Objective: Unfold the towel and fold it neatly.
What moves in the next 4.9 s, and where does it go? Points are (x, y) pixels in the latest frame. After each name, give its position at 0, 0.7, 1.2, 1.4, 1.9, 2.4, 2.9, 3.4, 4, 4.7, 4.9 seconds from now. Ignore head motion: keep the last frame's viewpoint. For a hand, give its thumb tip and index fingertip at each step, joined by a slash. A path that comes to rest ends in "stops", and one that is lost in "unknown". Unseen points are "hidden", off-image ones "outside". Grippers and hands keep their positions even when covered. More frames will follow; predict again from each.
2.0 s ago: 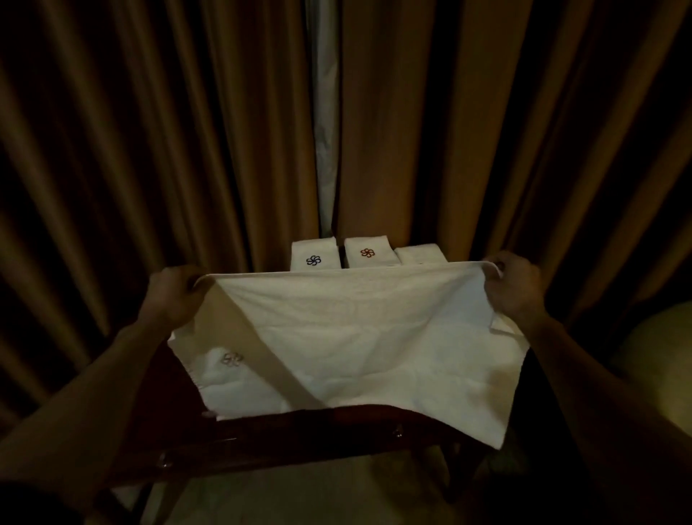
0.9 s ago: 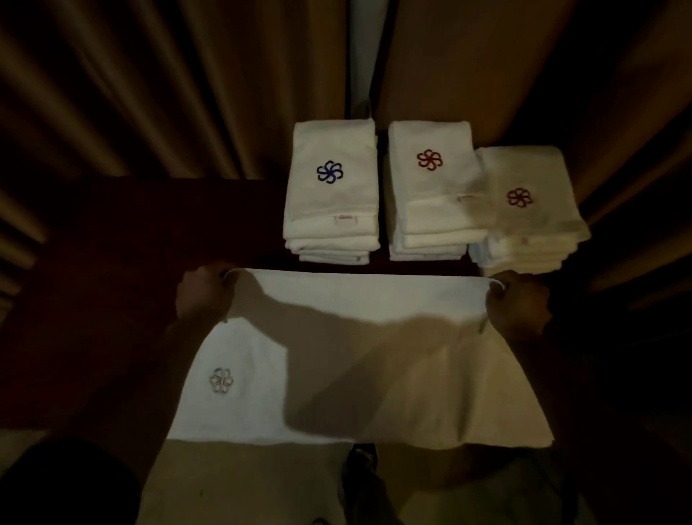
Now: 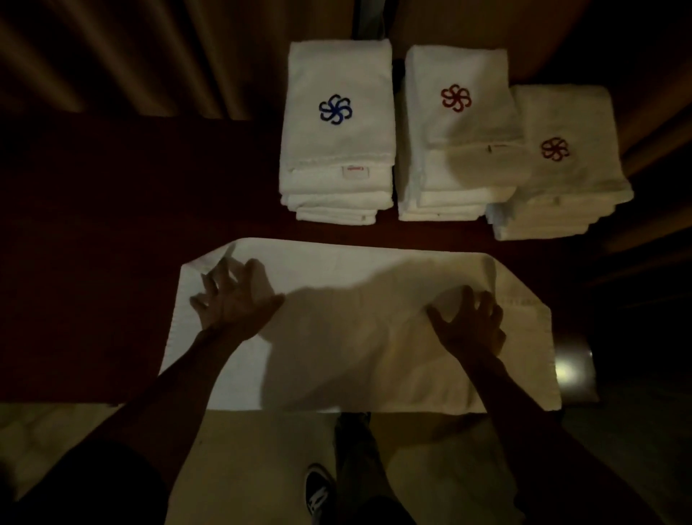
left hand: (283, 297)/(252, 263) (277, 283)/(238, 244) (313, 309)/(274, 262) (358, 329)/(325, 273) (471, 320)/(459, 268) (496, 298)/(490, 257) (482, 318)/(474, 273) (387, 418)/(370, 365) (317, 443)/(309, 441) (304, 408)/(303, 396) (303, 407)/(295, 392)
right hand: (428, 307)/(470, 289) (415, 288)/(461, 262) (433, 314)/(478, 282) (464, 344)/(512, 314) (492, 328)/(528, 303) (506, 296)/(537, 277) (497, 319)/(530, 292) (466, 433)/(503, 390) (491, 466)/(513, 450) (469, 416)/(469, 407) (471, 416)/(474, 405)

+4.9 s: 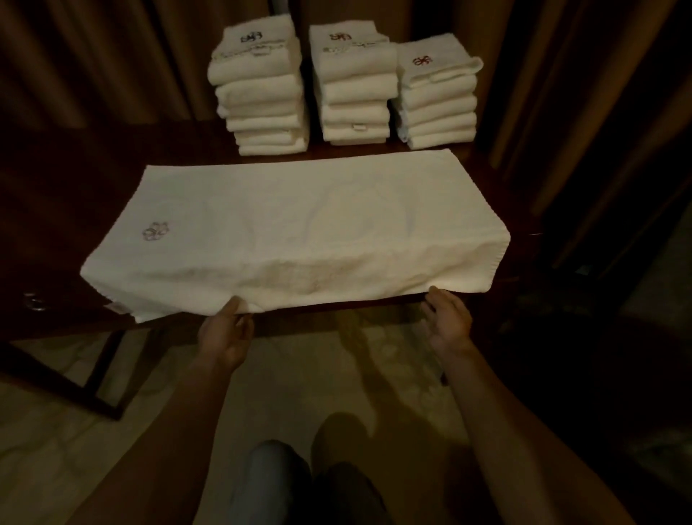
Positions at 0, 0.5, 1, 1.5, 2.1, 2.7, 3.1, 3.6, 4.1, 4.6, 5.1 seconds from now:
white towel with flower emblem: (303, 233) (303, 230) (296, 173) (288, 178) (292, 181) (298, 164) (275, 165) (258, 171) (261, 176) (272, 183) (278, 189)
left hand: (239, 297)/(235, 298) (210, 293)/(213, 305) (177, 190)/(170, 221) (213, 178)/(210, 197) (248, 179)/(224, 191) (231, 198)/(203, 183) (105, 220)/(114, 211) (91, 215)/(100, 226) (104, 214)/(118, 217) (117, 219)/(106, 232) (101, 235)/(103, 226)
right hand: (426, 292)/(431, 292) (446, 286)/(462, 283) (461, 191)/(466, 180) (428, 177)/(432, 173) (400, 178)/(417, 182) (310, 155)/(332, 144) (179, 198)/(182, 190) (152, 206)/(158, 197) (159, 218)/(168, 201) (163, 212)/(179, 188) (139, 240)/(191, 205)

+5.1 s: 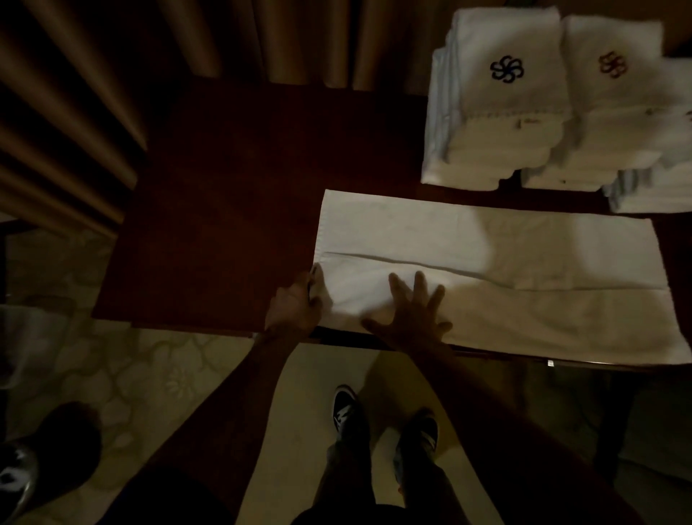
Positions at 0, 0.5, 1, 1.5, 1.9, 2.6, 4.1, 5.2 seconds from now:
white towel with flower emblem: (487, 279) (490, 279) (490, 279) (502, 279) (507, 274) (504, 274) (523, 307) (530, 314)
left hand: (320, 301)/(312, 282) (390, 298)/(385, 273) (557, 294)/(547, 280) (569, 288)/(563, 285) (571, 290)/(563, 276) (573, 234)/(562, 214) (593, 299)/(594, 296) (575, 338)/(568, 323)
right hand: (362, 321)/(395, 274) (467, 297)/(473, 279) (636, 312)/(640, 293) (657, 293)/(652, 289) (644, 297)/(648, 286) (649, 236)/(655, 232) outside (691, 348)/(685, 340)

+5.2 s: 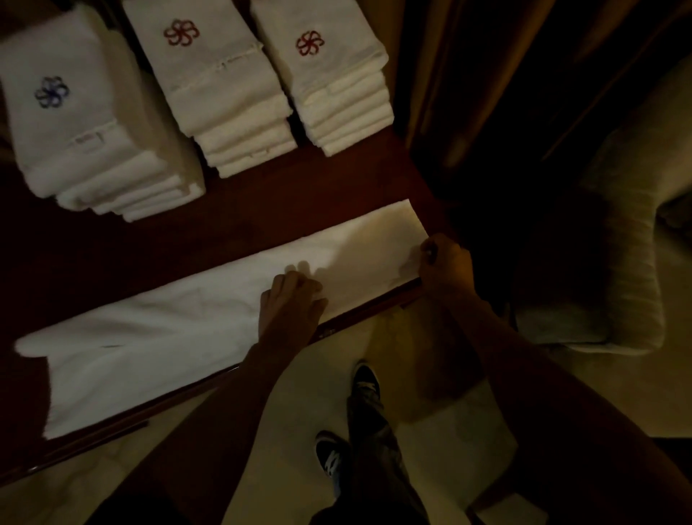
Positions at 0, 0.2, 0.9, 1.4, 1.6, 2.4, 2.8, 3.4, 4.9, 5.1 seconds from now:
white towel with flower emblem: (243, 312) (239, 312) (239, 312) (215, 320) (208, 319) (193, 323) (191, 323) (197, 329) (208, 335) (210, 334)
left hand: (322, 303)/(314, 290) (325, 302)/(315, 286) (156, 337)/(136, 324) (46, 380)/(49, 376) (46, 367)/(51, 369) (33, 360)/(43, 363) (18, 341)/(27, 341) (17, 383)/(22, 390) (56, 434)/(28, 415) (78, 415)/(56, 385)
right hand: (429, 254)/(426, 248) (415, 261)/(426, 247) (201, 300)/(205, 273) (117, 359)/(116, 346) (114, 352)/(121, 333) (121, 345)/(103, 330) (119, 341)/(104, 315) (130, 353)/(139, 327) (178, 390)/(175, 369) (190, 383)/(198, 338)

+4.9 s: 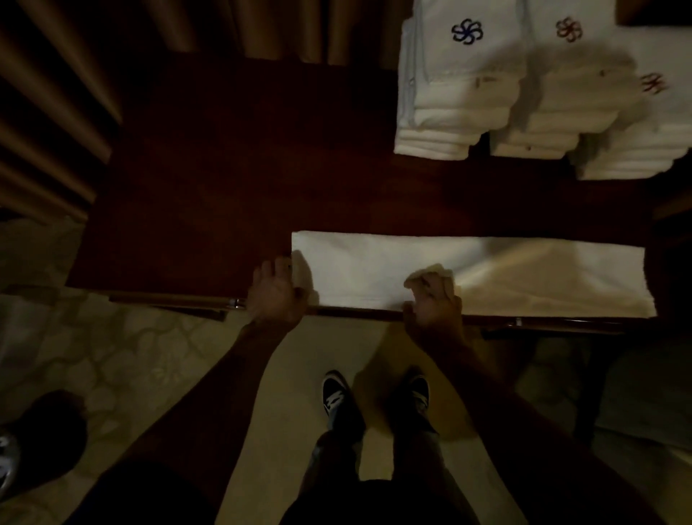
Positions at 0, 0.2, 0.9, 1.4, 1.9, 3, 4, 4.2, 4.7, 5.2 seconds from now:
white towel with flower emblem: (470, 275) (470, 275) (465, 243) (468, 238) (478, 239) (495, 241) (485, 236) (485, 236) (485, 236) (501, 233)
left hand: (302, 290)/(285, 264) (329, 284)/(320, 252) (379, 268)/(363, 222) (441, 268)/(434, 240) (475, 261)/(476, 250) (546, 269)/(532, 267) (438, 240)/(421, 210) (412, 235)/(396, 206) (538, 229)/(532, 207) (619, 227)/(623, 206)
right hand: (408, 305)/(413, 288) (414, 305)/(439, 273) (414, 271)/(455, 234) (549, 276)/(556, 249) (622, 283)/(609, 260) (643, 276)/(635, 269) (531, 238)/(539, 213) (494, 236)/(505, 211) (607, 256)/(622, 257) (634, 264)/(643, 275)

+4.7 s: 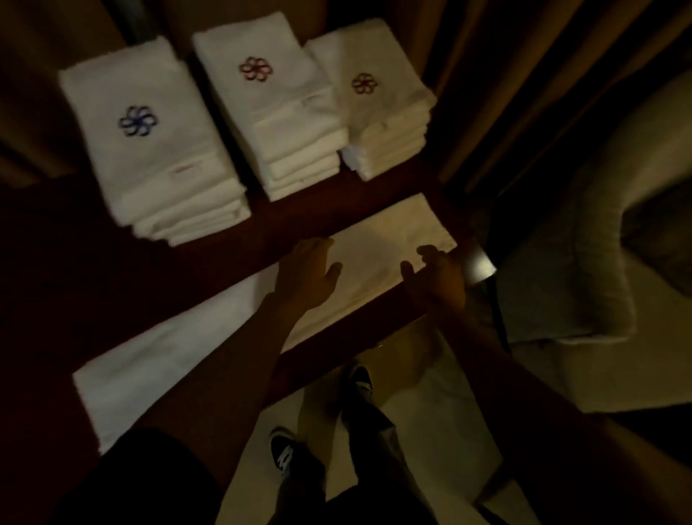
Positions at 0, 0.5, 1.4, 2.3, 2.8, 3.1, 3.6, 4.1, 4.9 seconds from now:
white towel with flower emblem: (276, 308) (306, 287) (246, 323) (228, 328) (228, 328) (228, 328) (225, 335) (232, 326) (298, 286)
left hand: (338, 262)/(327, 240) (414, 211)/(409, 189) (288, 248)/(302, 231) (283, 301)/(265, 266) (238, 300)/(226, 272) (112, 361)/(104, 334) (94, 393)/(86, 378) (103, 338)/(99, 331) (314, 232)/(307, 228)
right hand: (402, 261)/(418, 250) (439, 239)/(452, 242) (330, 286)/(334, 274) (283, 304)/(326, 257) (256, 305)/(278, 256) (172, 374)/(173, 333) (147, 442)/(142, 421) (138, 387)/(153, 383) (333, 273)/(346, 275)

